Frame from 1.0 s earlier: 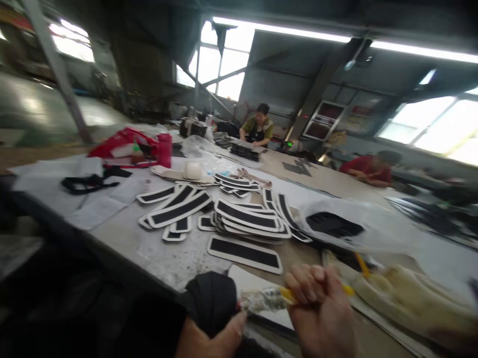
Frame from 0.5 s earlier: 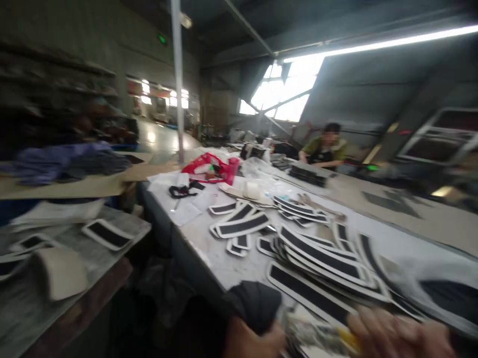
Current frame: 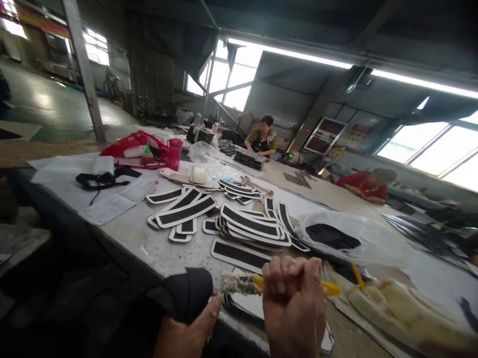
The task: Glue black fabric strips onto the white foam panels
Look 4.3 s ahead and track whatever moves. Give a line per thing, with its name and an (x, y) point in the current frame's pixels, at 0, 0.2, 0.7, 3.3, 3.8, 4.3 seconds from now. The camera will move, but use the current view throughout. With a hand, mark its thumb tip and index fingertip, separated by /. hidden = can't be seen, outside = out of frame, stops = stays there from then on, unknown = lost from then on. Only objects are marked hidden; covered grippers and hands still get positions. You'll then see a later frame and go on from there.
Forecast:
yellow-handled glue brush: (265, 284) (255, 288) (249, 293) (394, 283) (422, 294) (458, 339)
bunch of black fabric strips: (185, 293) (184, 289) (179, 286) hidden hidden hidden
left hand: (222, 299)/(214, 293) (215, 293)/(212, 293) (199, 286)/(194, 295) unknown
right hand: (322, 257)/(298, 280) (304, 261)/(280, 287) (308, 264)/(281, 290) (387, 282)/(385, 283) (408, 285)/(410, 290) (443, 323)/(450, 332)

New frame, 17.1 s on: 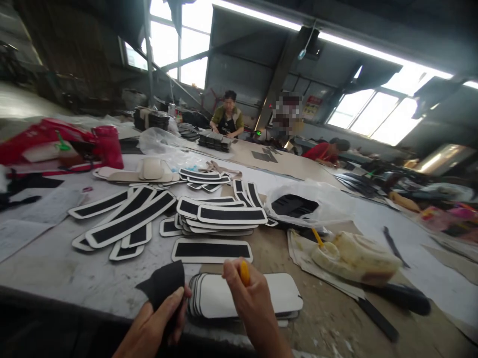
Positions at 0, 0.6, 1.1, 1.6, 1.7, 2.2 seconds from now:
yellow-handled glue brush: (245, 278) (214, 314) (231, 329) (255, 287) (235, 273) (226, 273)
bunch of black fabric strips: hidden (161, 312) (177, 336) (155, 301) (166, 285) (169, 299)
black fabric strip: hidden (186, 285) (216, 294) (243, 321) (228, 303) (229, 293)
right hand: (227, 261)/(227, 280) (189, 302)/(194, 311) (228, 289)/(231, 304) (234, 300)/(241, 312) (220, 290)/(224, 297) (222, 282)/(225, 287)

